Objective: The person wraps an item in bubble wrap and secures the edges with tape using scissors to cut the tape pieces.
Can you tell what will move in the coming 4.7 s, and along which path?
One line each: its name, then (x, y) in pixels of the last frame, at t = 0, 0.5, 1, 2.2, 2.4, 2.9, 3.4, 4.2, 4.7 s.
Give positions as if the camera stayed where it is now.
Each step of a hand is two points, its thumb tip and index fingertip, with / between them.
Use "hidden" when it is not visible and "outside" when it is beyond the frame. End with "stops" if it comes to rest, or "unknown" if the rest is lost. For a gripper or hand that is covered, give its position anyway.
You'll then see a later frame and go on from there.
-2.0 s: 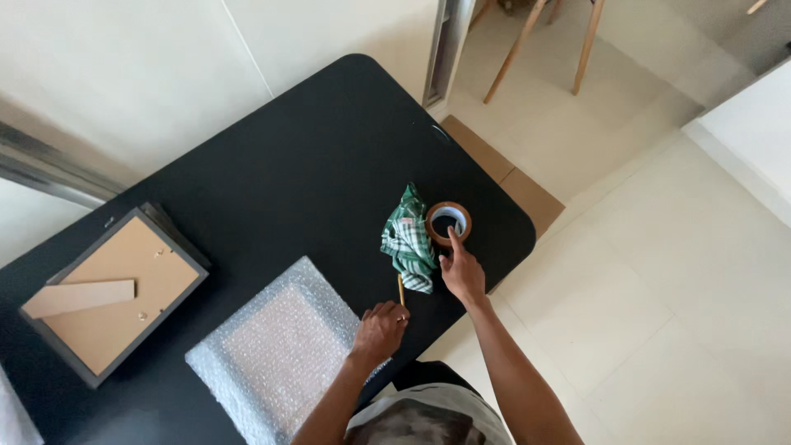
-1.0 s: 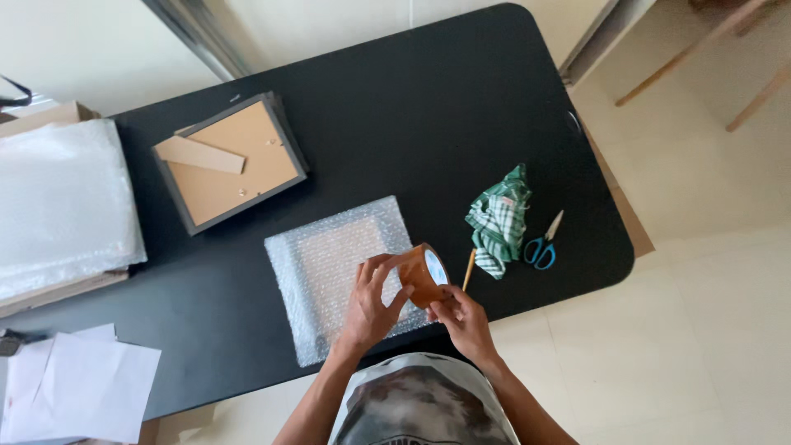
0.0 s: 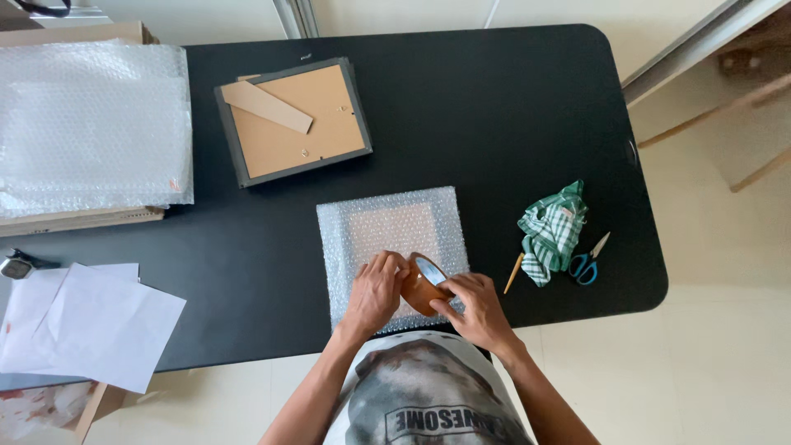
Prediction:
brown packing tape roll: (425, 284) (428, 282) (431, 281) (491, 260) (490, 259) (501, 257) stops
blue-handled scissors: (588, 261) (588, 261) (588, 261) (588, 261) (595, 260) (595, 262) (499, 243) (526, 248) (483, 301)
left hand: (405, 270)/(404, 273) (397, 266)/(399, 269) (404, 270)/(394, 259) (453, 254)/(448, 242) (456, 251)/(448, 241) (474, 258)/(463, 236) (471, 259)/(458, 234) (468, 246)/(452, 236) (463, 252)/(451, 229)
right hand: (431, 303)/(437, 297) (432, 278)/(428, 278) (432, 278)/(432, 278) (592, 241)/(599, 240) (580, 272)/(595, 269) (589, 272)/(594, 260) (500, 266)/(509, 229) (508, 261)/(532, 238) (487, 300)/(473, 299)

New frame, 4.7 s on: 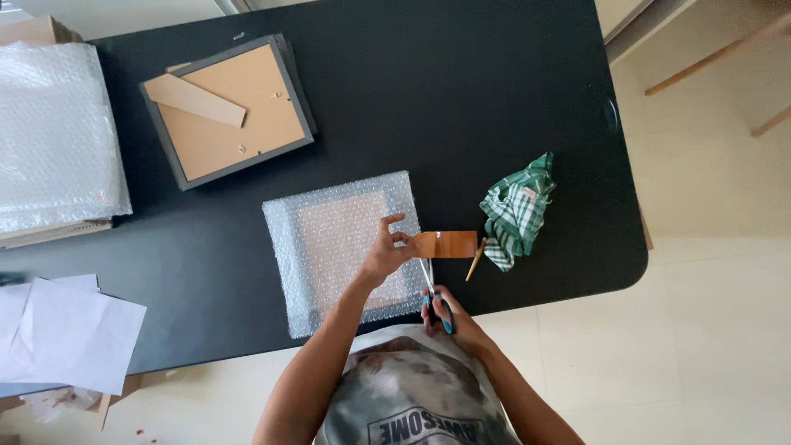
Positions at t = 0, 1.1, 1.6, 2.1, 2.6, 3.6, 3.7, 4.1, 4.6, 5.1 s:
blue-handled scissors: (433, 295) (429, 279) (428, 285) (428, 285) (429, 286) (427, 272) (427, 270) (459, 290) (560, 240) (557, 237)
left hand: (412, 244)/(400, 219) (411, 247)/(394, 219) (411, 246)/(395, 219) (410, 248)/(393, 220) (411, 247)/(392, 220) (409, 250)/(393, 222) (410, 250)/(393, 221) (412, 238)/(389, 220) (425, 246)/(390, 226) (437, 247)/(398, 224)
right hand: (434, 296)/(425, 292) (420, 279)/(418, 274) (432, 283)/(414, 281) (424, 286)/(417, 284) (425, 283)/(415, 284) (415, 268)/(415, 275) (417, 270)/(415, 273) (447, 298)/(459, 280) (552, 250)/(561, 253) (473, 250)/(468, 219)

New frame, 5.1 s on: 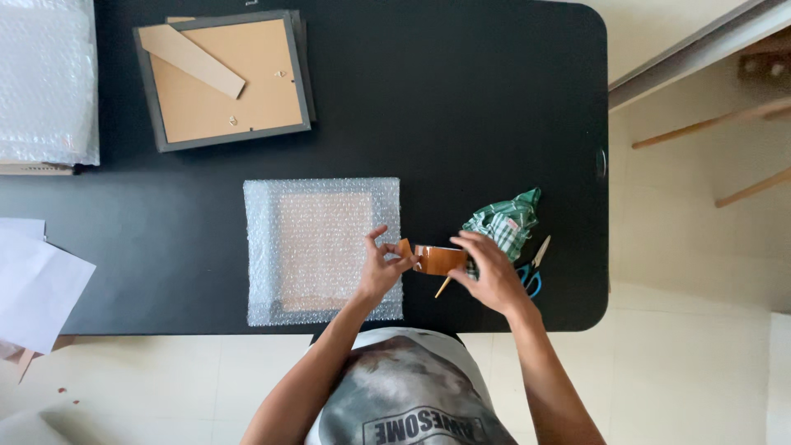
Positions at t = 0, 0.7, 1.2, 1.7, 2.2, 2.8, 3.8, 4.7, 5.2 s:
brown packing tape roll: (442, 261) (435, 261) (435, 263) (435, 264) (437, 268) (463, 236) (467, 212) stops
small piece of brown tape: (403, 247) (412, 240) (418, 239) (421, 240) (425, 244) (393, 231) (332, 282) (331, 310) (365, 301)
left hand: (415, 260)/(381, 230) (423, 256)/(392, 220) (424, 256)/(401, 215) (426, 257)/(407, 216) (426, 262)/(413, 218) (389, 254)/(370, 207) (305, 301)/(303, 247) (300, 320)/(304, 271) (312, 297)/(312, 290)
right hand: (450, 271)/(452, 239) (421, 277)/(433, 243) (432, 262)/(435, 248) (433, 262)/(433, 250) (434, 264)/(433, 252) (444, 249)/(451, 216) (333, 289)/(337, 287) (334, 320)/(335, 323) (365, 317)/(368, 316)

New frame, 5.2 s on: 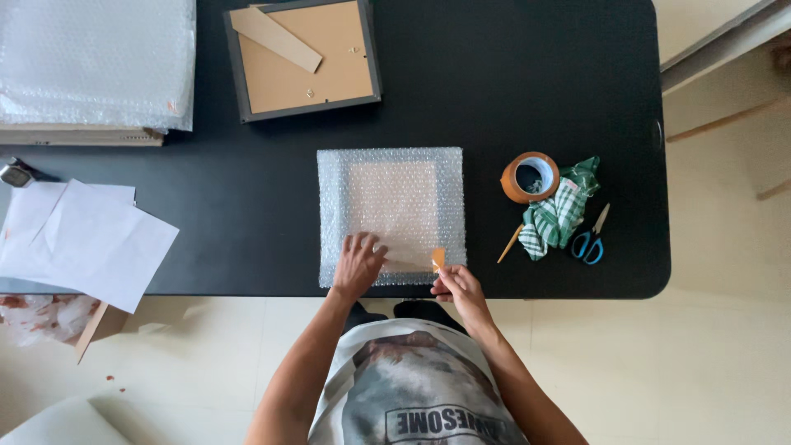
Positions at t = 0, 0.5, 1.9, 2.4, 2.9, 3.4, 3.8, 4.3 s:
small piece of brown tape: (438, 258) (412, 263) (396, 263) stops
left hand: (381, 259)/(382, 252) (378, 262)/(380, 262) (376, 281)/(392, 262) (372, 282)/(392, 269) (376, 284)/(394, 274) (369, 288)/(389, 273) (334, 251)/(318, 233) (333, 208)/(318, 210)
right hand: (440, 272)/(440, 273) (412, 272)/(414, 275) (396, 270)/(400, 275) (394, 268)/(404, 286) (390, 259)/(410, 282) (398, 264)/(410, 281) (445, 256)/(450, 261) (459, 220)/(470, 214)

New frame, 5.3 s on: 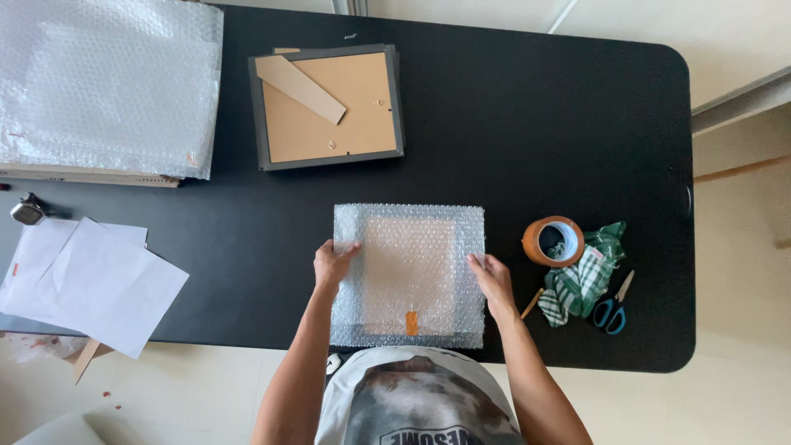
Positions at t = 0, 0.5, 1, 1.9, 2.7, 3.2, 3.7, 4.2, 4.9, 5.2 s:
left hand: (358, 246)/(347, 250) (351, 245)/(337, 247) (357, 255)/(337, 258) (354, 240)/(346, 242) (361, 273)/(346, 278) (346, 313)/(342, 320) (347, 319)/(329, 308) (353, 322)/(343, 319) (448, 349)/(423, 340) (343, 323)/(329, 326)
right hand: (469, 257)/(471, 257) (465, 252)/(468, 252) (465, 254)/(470, 255) (468, 259)/(471, 258) (468, 272)/(473, 273) (465, 305)/(470, 310) (475, 309)/(489, 299) (463, 300)/(475, 296) (460, 246)/(472, 221) (473, 315)/(492, 310)

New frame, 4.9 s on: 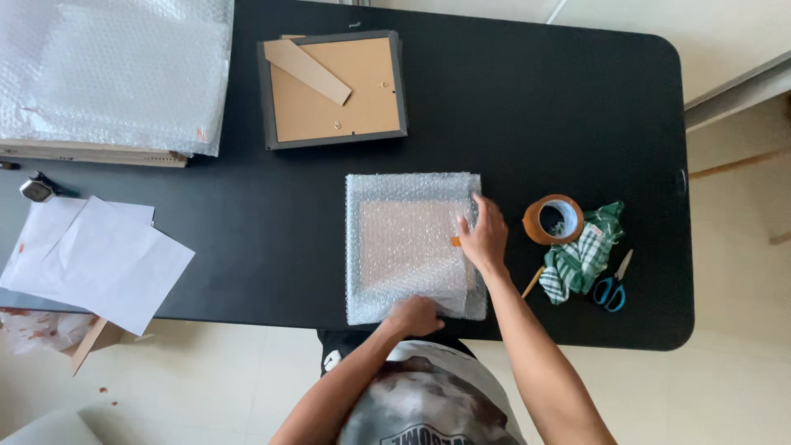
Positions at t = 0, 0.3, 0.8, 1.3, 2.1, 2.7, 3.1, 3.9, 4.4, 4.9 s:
brown packing tape roll: (552, 220) (552, 220) (552, 220) (552, 220) (552, 220) (552, 220) (552, 220) (552, 220) (551, 217) (418, 283)
bubble-wrapped picture frame: (414, 247) (413, 247) (427, 228) stops
left hand: (451, 324)/(426, 318) (347, 299)/(333, 303) (383, 289)/(360, 279) (380, 303)/(357, 272) (375, 302)/(373, 298) (381, 307)/(381, 299) (390, 304)/(387, 299) (392, 289)/(388, 289) (389, 284)/(382, 292) (389, 284)/(384, 286)
right hand: (462, 219)/(474, 195) (475, 289)/(494, 286) (475, 276)/(497, 272) (443, 308)/(443, 291) (430, 310)/(436, 300) (412, 298)/(414, 292) (405, 312)/(410, 295) (419, 282)/(425, 282) (538, 239)/(544, 235) (426, 305)/(431, 295)

